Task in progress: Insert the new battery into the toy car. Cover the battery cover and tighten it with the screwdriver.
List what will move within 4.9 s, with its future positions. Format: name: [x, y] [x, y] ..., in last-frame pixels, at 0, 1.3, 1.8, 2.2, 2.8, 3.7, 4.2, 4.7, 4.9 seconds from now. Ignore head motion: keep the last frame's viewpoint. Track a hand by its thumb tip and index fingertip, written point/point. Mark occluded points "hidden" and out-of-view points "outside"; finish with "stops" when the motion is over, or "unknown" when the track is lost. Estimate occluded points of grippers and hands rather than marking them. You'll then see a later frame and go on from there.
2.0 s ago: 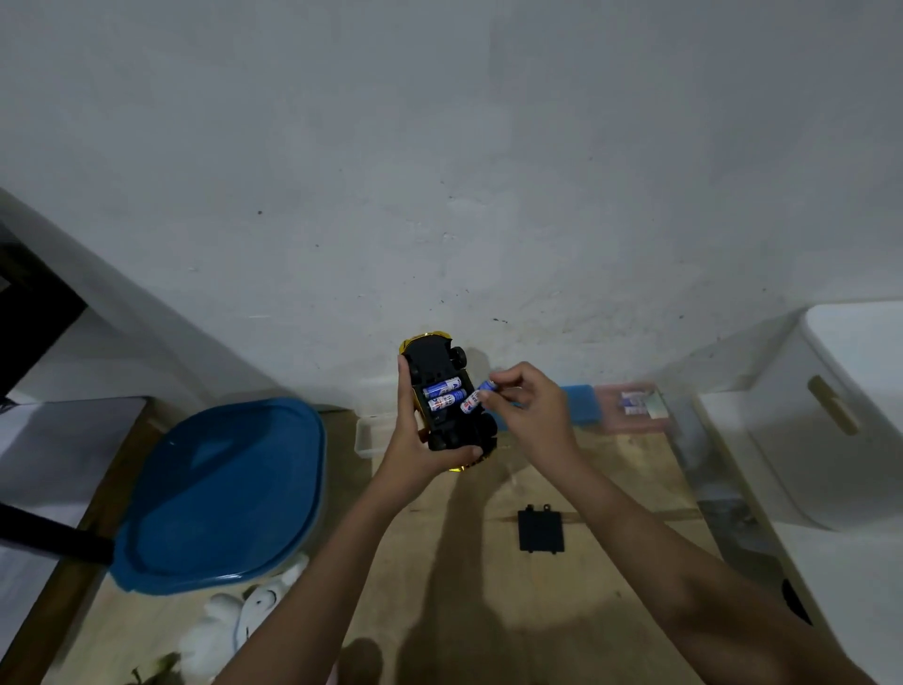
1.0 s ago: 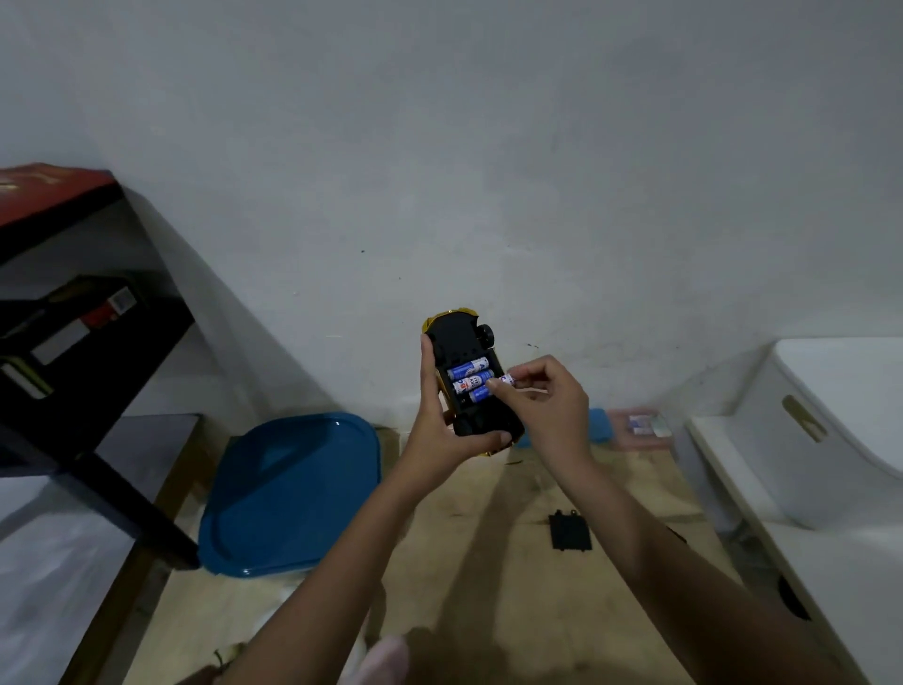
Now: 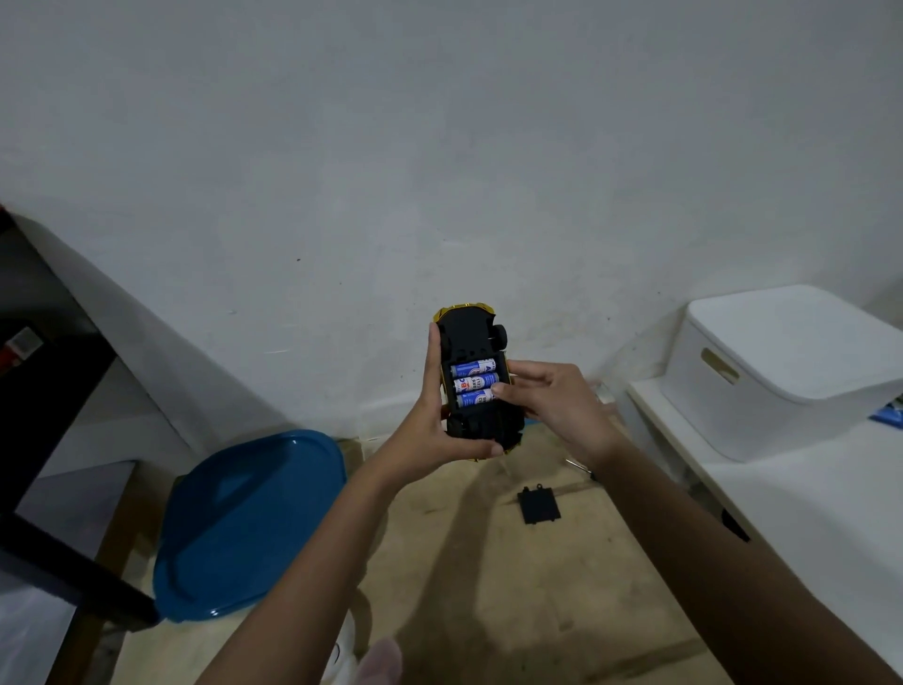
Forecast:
yellow toy car: [474, 377] [459, 463] [467, 430] [452, 401] [438, 392] [435, 372] [440, 376] [460, 419] [461, 434]
blue and white battery: [477, 397] [462, 472] [471, 441] hidden hidden hidden hidden hidden hidden
black battery cover: [538, 504] [539, 503] [528, 411] [452, 394] [437, 385] [435, 371] [440, 375] [459, 418] [461, 430]
left hand: [499, 443]/[436, 322] [481, 509]/[431, 425] [488, 480]/[437, 389] [471, 452]/[420, 354] [455, 443]/[405, 341] [458, 406]/[395, 321] [435, 376]/[398, 326] [459, 416]/[430, 368] [455, 433]/[428, 389]
right hand: [493, 387]/[492, 360] [549, 509]/[557, 494] [546, 412]/[550, 405] [470, 390]/[477, 382] [458, 378]/[465, 370] [456, 357]/[453, 342] [463, 370]/[454, 346] [485, 419]/[478, 400] [546, 435]/[544, 425]

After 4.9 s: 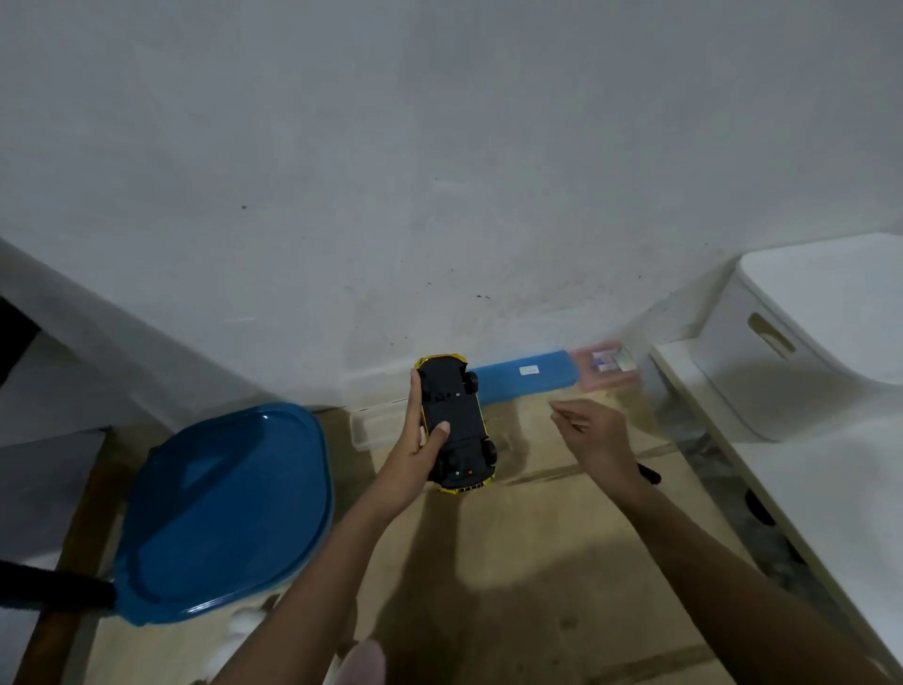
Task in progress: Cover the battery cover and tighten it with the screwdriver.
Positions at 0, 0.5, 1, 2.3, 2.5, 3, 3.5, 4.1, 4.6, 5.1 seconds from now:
yellow toy car: [454, 422] [450, 410] [416, 392] [405, 392] [396, 388] [403, 390] [401, 376] [391, 358] stops
black battery cover: [454, 418] [450, 407] [417, 387] [401, 386] [392, 382] [399, 383] [398, 370] [386, 352] stops
black-handled screwdriver: [642, 470] [607, 434] [490, 342] [435, 370] [415, 378] [410, 378] [412, 382] [407, 349] [408, 358] [422, 356]
left hand: [448, 421]/[416, 367] [446, 408]/[410, 359] [415, 389]/[366, 334] [411, 390]/[358, 329] [402, 387]/[351, 325] [408, 391]/[361, 326] [407, 375]/[352, 313] [395, 362]/[336, 296] [394, 368]/[335, 303] [399, 364]/[339, 297]
right hand: [557, 418]/[555, 405] [612, 448]/[611, 441] [499, 316]/[499, 316] [452, 340]/[463, 311] [443, 346]/[450, 331] [429, 324]/[455, 322] [438, 322]/[466, 316] [446, 297]/[468, 293] [441, 300]/[463, 291] [451, 284]/[476, 281]

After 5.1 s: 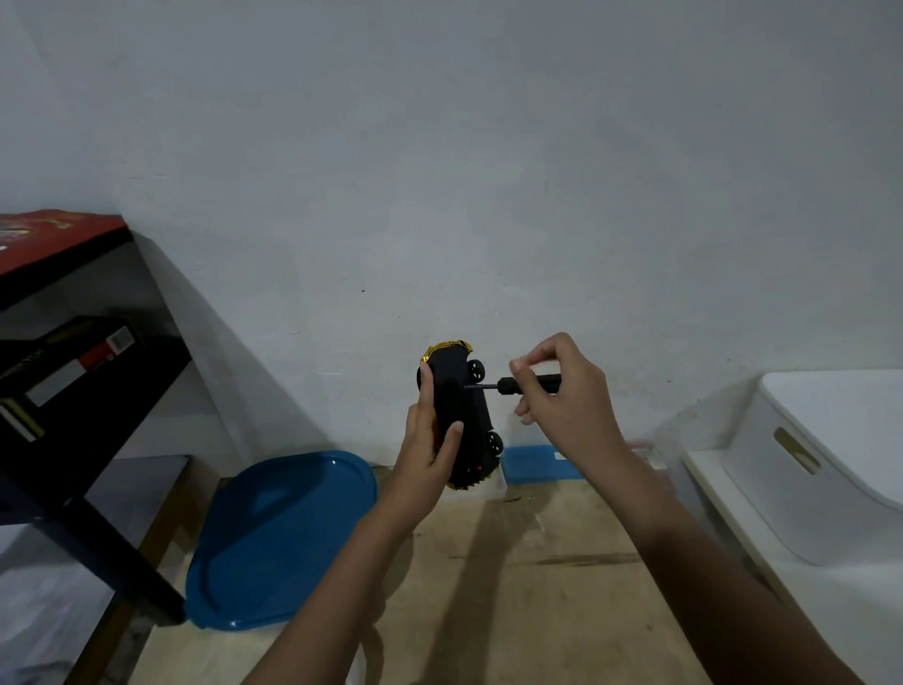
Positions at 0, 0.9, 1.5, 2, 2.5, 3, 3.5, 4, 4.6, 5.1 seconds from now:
yellow toy car: [461, 414] [460, 418] [451, 422] [455, 469] [503, 474] [599, 463] [601, 457] [572, 532] [594, 534] [606, 552]
black battery cover: [459, 407] [457, 410] [448, 414] [453, 461] [498, 467] [594, 456] [596, 452] hidden hidden hidden
black-handled screwdriver: [515, 384] [508, 378] [506, 390] [507, 439] [553, 431] [653, 438] [645, 454] [696, 496] [708, 523] [683, 538]
left hand: [463, 418]/[427, 361] [464, 423]/[430, 363] [457, 426]/[414, 364] [464, 471]/[415, 408] [503, 472]/[465, 413] [597, 465]/[568, 407] [597, 463]/[573, 411] [579, 523]/[537, 486] [612, 536]/[576, 501] [629, 546]/[587, 505]
right hand: [513, 360]/[531, 361] [501, 358]/[520, 358] [505, 375]/[518, 374] [511, 430]/[524, 427] [543, 428]/[545, 423] [643, 424]/[653, 435] [649, 447]/[649, 464] [704, 490]/[710, 504] [723, 526]/[721, 536] [688, 551]/[682, 545]

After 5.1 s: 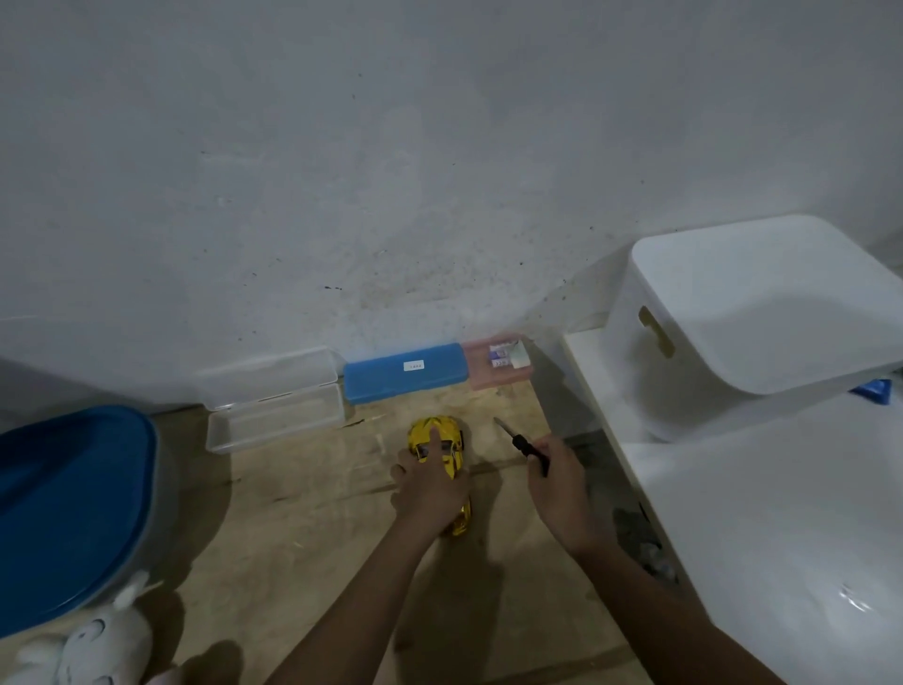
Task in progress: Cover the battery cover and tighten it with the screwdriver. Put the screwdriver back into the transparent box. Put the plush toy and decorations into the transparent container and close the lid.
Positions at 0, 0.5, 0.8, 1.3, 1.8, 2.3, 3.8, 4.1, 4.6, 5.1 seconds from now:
black-handled screwdriver: [523, 445] [507, 447] [502, 440] [326, 395] [261, 420] [256, 419] [256, 419] [256, 419] [256, 419] hidden
blue container lid: [59, 513] [59, 513] [59, 513] [59, 513] [59, 513] [59, 513] [59, 513] [59, 513] [59, 513] [20, 520]
left hand: [466, 461]/[428, 421] [469, 472]/[432, 424] [442, 483]/[426, 439] [249, 443]/[194, 417] [250, 438]/[209, 414] [252, 435]/[211, 413] [179, 442]/[162, 414] outside outside outside
right hand: [530, 456]/[525, 450] [510, 464]/[511, 455] [510, 450]/[508, 449] [343, 405]/[341, 398] [284, 414]/[274, 412] [267, 403]/[260, 382] [262, 429]/[245, 419] [86, 503]/[73, 492] outside outside

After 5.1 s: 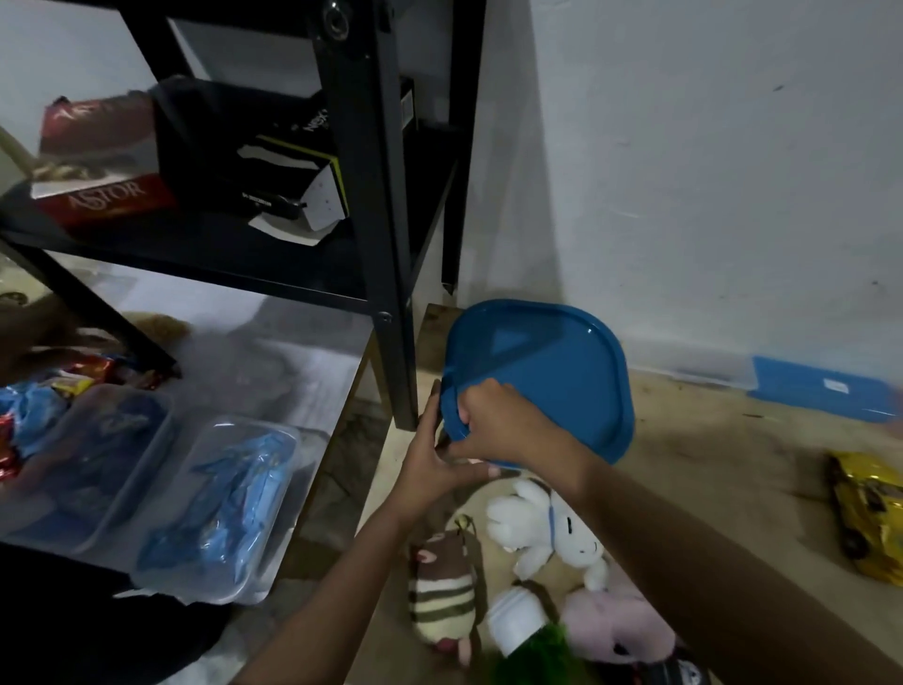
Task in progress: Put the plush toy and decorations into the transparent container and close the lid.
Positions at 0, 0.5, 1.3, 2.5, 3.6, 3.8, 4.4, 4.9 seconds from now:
blue container lid: [538, 381] [555, 364] [754, 491] [745, 498] stops
white plush dog: [547, 528] [547, 528] [547, 528] [533, 493] [544, 487] [565, 492] [617, 370] [563, 348]
pink plush toy: [617, 624] [617, 624] [617, 624] [617, 624] [565, 584] [586, 603] [630, 467] [591, 409]
brown striped plush toy: [443, 589] [443, 589] [443, 589] [458, 551] [446, 540] [452, 541] [511, 349] [498, 309]
left hand: [490, 472]/[454, 388] [500, 471]/[470, 386] [505, 464]/[465, 385] [474, 545]/[455, 494] [454, 527]/[443, 490] [458, 525]/[443, 485] [528, 334]/[516, 299] [520, 301]/[514, 280]
right hand: [455, 443]/[473, 428] [492, 407]/[510, 414] [697, 546]/[708, 535] [514, 537]/[534, 463] [532, 497]/[551, 473] [552, 509]/[574, 481] [607, 376]/[631, 353] [550, 341]/[569, 328]

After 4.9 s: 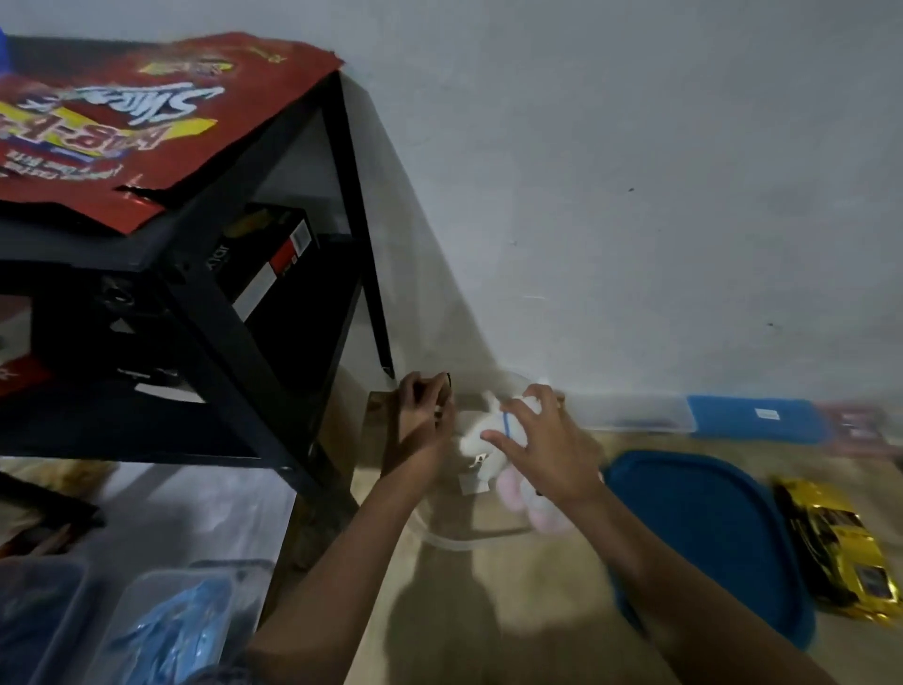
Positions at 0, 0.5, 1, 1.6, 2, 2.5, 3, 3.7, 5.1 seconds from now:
white plush dog: [502, 428] [487, 413] [494, 417] [502, 419] stops
pink plush toy: [532, 499] [526, 484] [504, 486] stops
small artificial plant in white pot: outside outside outside outside outside outside outside outside [471, 453]
black remote control: outside outside outside outside outside outside outside outside [551, 446]
left hand: [449, 392]/[443, 369] [444, 411]/[448, 384] [442, 418]/[450, 399] [419, 425]/[400, 402] [408, 417]/[398, 385] [431, 513]/[433, 463] outside outside [467, 468]/[454, 432]
right hand: [484, 430]/[504, 408] [494, 422]/[494, 385] [494, 459]/[507, 415] [542, 464]/[554, 413] [555, 459]/[561, 405] [591, 523]/[591, 466] outside outside [546, 471]/[561, 439]

